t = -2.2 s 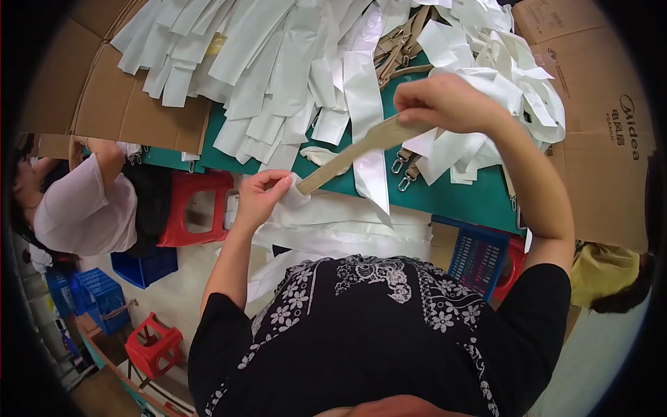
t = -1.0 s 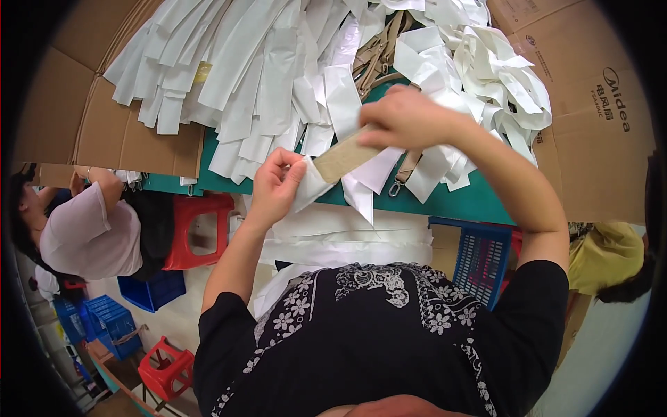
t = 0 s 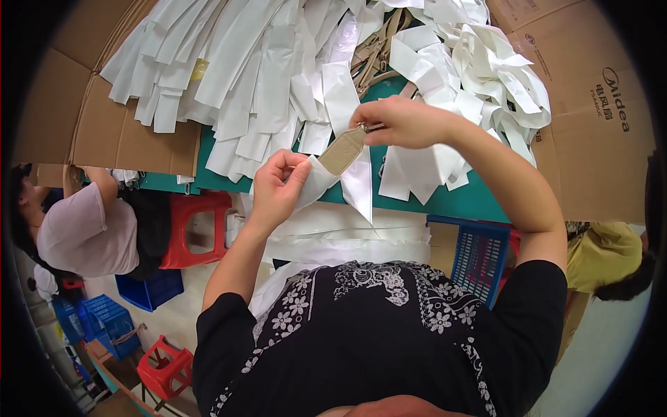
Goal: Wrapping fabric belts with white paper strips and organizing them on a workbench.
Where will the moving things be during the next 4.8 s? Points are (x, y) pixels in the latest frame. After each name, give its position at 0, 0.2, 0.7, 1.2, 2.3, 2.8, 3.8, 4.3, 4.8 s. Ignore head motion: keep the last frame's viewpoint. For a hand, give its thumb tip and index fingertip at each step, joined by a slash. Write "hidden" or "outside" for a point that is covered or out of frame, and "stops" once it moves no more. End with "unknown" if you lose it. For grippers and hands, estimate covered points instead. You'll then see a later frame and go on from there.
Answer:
tan fabric belt with metal clasps: (343, 151) (332, 170) hidden hidden hidden hidden hidden hidden hidden
white paper sleeve: (315, 183) (315, 187) (381, 253) (367, 256) stops
tan fabric belt with metal clasps: (412, 146) (412, 146) (412, 146) (412, 146) (412, 146) (415, 145) (423, 172) (466, 164) (448, 128)
white paper sleeve: (342, 106) (342, 106) (342, 106) (342, 106) (342, 106) (342, 106) (355, 140) (292, 175) (93, 297)
white paper sleeve: (419, 169) (419, 169) (419, 169) (419, 169) (464, 141) stops
left hand: (307, 164)/(306, 165) (309, 166)/(307, 168) (282, 266)/(277, 254) (325, 256)/(321, 247) (341, 186)/(339, 162) (345, 191)/(355, 171) (358, 193)/(358, 183) (238, 272)/(260, 275) (73, 271)/(66, 248)
right hand: (364, 142)/(352, 129) (339, 178)/(336, 165) (488, 245)/(493, 234) (438, 250)/(443, 233) (475, 124)/(477, 114) (410, 163)/(416, 159) (422, 184)/(425, 168) (465, 175)/(465, 158) (453, 134)/(444, 128)

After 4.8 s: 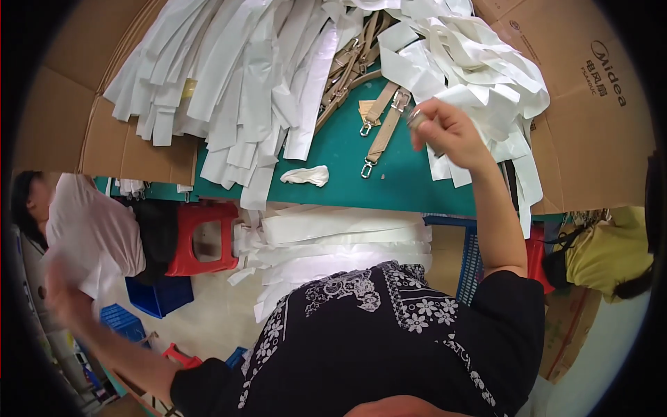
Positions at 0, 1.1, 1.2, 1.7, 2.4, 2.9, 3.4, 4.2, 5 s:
tan fabric belt with metal clasps: (419, 121) (381, 174) (383, 185) (370, 204) (363, 205) (367, 206) (364, 213) (365, 213) (337, 190)
white paper sleeve: (99, 281) (325, 219) (324, 220) (334, 228) (331, 222) (335, 228) (344, 235) (338, 230) (300, 206)
left hand: (83, 258)/(78, 237) (329, 219)/(331, 200) (330, 225)/(334, 197) (337, 235)/(340, 213) (347, 233)/(351, 191) (352, 231)/(356, 188) (360, 236)/(369, 208) (346, 212)/(343, 214) (306, 192)/(301, 191)
right hand: (422, 125)/(415, 121) (379, 192)/(381, 178) (381, 200)/(382, 186) (375, 217)/(371, 202) (374, 211)/(370, 202) (379, 215)/(379, 202) (359, 200)/(385, 198) (359, 197)/(385, 198) (359, 180)/(368, 171)

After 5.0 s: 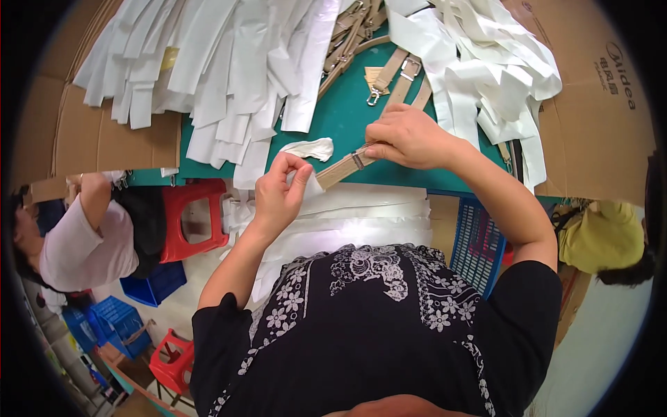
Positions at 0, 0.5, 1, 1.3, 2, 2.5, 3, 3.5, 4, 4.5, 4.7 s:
tan fabric belt with metal clasps: (346, 167) (322, 188) (366, 144) (377, 150) (368, 154) (413, 81) (354, 160) (396, 90) (389, 107) (329, 172) (409, 115)
white paper sleeve: (307, 190) (295, 212) (328, 185) (354, 175) (352, 171) (339, 176) (331, 179) (313, 187) (302, 197) (304, 191) (309, 183)
left hand: (307, 169)/(302, 168) (301, 189)/(291, 188) (325, 148)/(321, 147) (357, 143)/(352, 145) (347, 163)/(336, 164) (343, 162)/(333, 163) (332, 156)/(324, 158) (313, 164)/(306, 166) (306, 169)/(298, 172) stops
right hand: (370, 155)/(378, 144) (340, 188)/(350, 171) (375, 120)/(399, 117) (382, 147)/(399, 136) (388, 154)/(402, 145) (370, 165)/(382, 156) (365, 169)/(367, 150) (336, 178)/(342, 161) (329, 199)/(336, 179) (352, 157)/(364, 147) (334, 168)/(347, 155)

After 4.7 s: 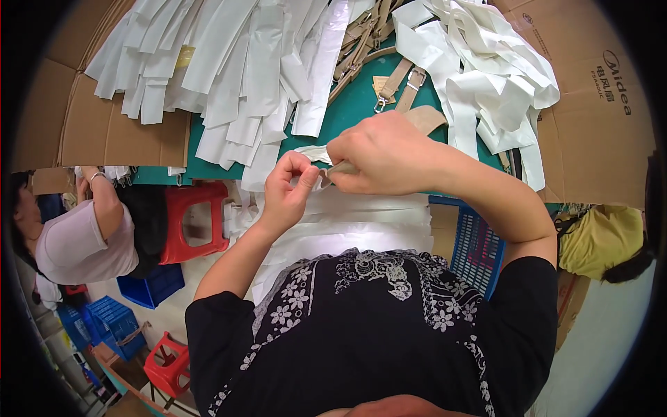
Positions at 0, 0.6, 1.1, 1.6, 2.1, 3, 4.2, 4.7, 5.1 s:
tan fabric belt with metal clasps: (417, 122) (302, 158) (361, 134) hidden hidden (375, 166) (337, 177) (344, 181) (347, 183)
white paper sleeve: (318, 186) (251, 207) (324, 175) (350, 185) (336, 175) (314, 190) (293, 195) (298, 198) (307, 202)
left hand: (313, 169)/(306, 173) (264, 151)/(255, 159) (334, 133)/(327, 138) (339, 185)/(344, 158) (254, 248)/(256, 241) (312, 172)/(314, 174) (291, 175)/(296, 172) (291, 176)/(295, 174) (304, 181)/(307, 180)
right hand: (345, 170)/(358, 158) (326, 130)/(352, 116) (392, 114)/(402, 100) (391, 165)/(407, 150) (482, 90)/(487, 90) (396, 155)/(413, 141) (361, 171)/(379, 159) (319, 188)/(333, 175) (362, 181)/(364, 167)

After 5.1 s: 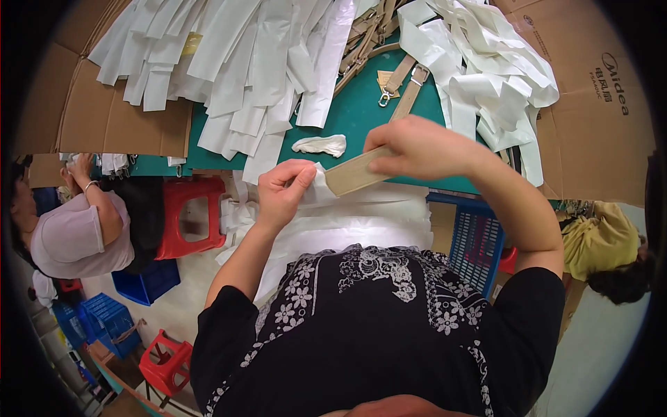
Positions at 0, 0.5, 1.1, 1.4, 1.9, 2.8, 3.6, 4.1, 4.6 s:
white paper sleeve: (317, 190) (329, 191) (374, 233) (380, 255) (360, 243) stops
tan fabric belt with metal clasps: (409, 98) (409, 98) (409, 98) (409, 98) (409, 98) (422, 97) (435, 139) (429, 144) (437, 123)
white paper sleeve: hidden hidden hidden hidden hidden hidden (330, 193) (386, 194) (366, 187)
left hand: (311, 171)/(313, 171) (329, 175)/(329, 171) (280, 250)/(268, 239) (295, 267)/(282, 263) (316, 159)/(320, 149) (401, 75)/(395, 72) (385, 196)/(387, 187) (377, 200)/(373, 195) (340, 178)/(343, 168)
right hand: (372, 170)/(373, 158) (325, 212)/(322, 136) (476, 232)/(468, 217) (464, 256)/(463, 249) (457, 247)/(462, 237) (408, 138)/(402, 123) (437, 139)/(438, 133) (429, 144)/(429, 136) (398, 181)/(399, 178)

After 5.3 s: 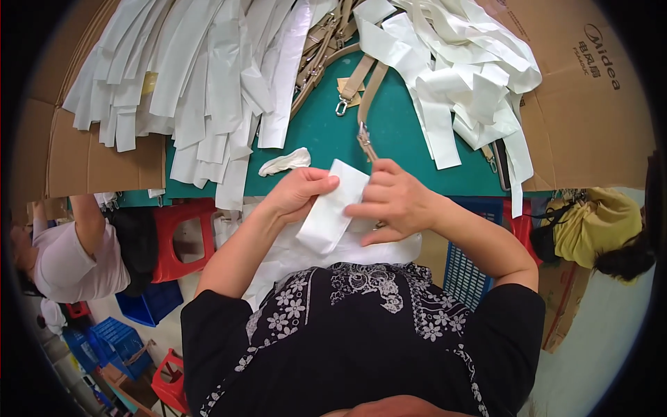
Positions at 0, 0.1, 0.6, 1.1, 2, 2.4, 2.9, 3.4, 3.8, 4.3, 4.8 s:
tan fabric belt with metal clasps: (367, 144) (370, 145) (351, 131) (349, 128) (356, 128) (314, 176) (324, 176) (327, 177) (315, 176) (298, 196) (378, 144)
white paper sleeve: (333, 206) (321, 206) (319, 213) (301, 221) (298, 209) (277, 207) (292, 200) (298, 200) (273, 206) (266, 215) (285, 209)
left hand: (336, 182)/(344, 188) (319, 192)/(319, 191) (309, 223)/(308, 215) (301, 207)/(306, 208) (289, 196)/(292, 201) (264, 195)/(270, 196) (282, 196)/(294, 185) (294, 199)/(303, 186) (266, 198)/(271, 201) (258, 206)/(263, 214) (275, 197)/(282, 200)
right hand: (366, 232)/(354, 216) (382, 216)/(380, 192) (340, 203)/(345, 185) (314, 190)/(307, 174) (305, 175)/(297, 156) (337, 160)/(348, 147) (346, 162)/(350, 153) (335, 177)/(341, 167) (336, 163)/(344, 146) (304, 198)/(311, 181) (297, 207)/(313, 189)

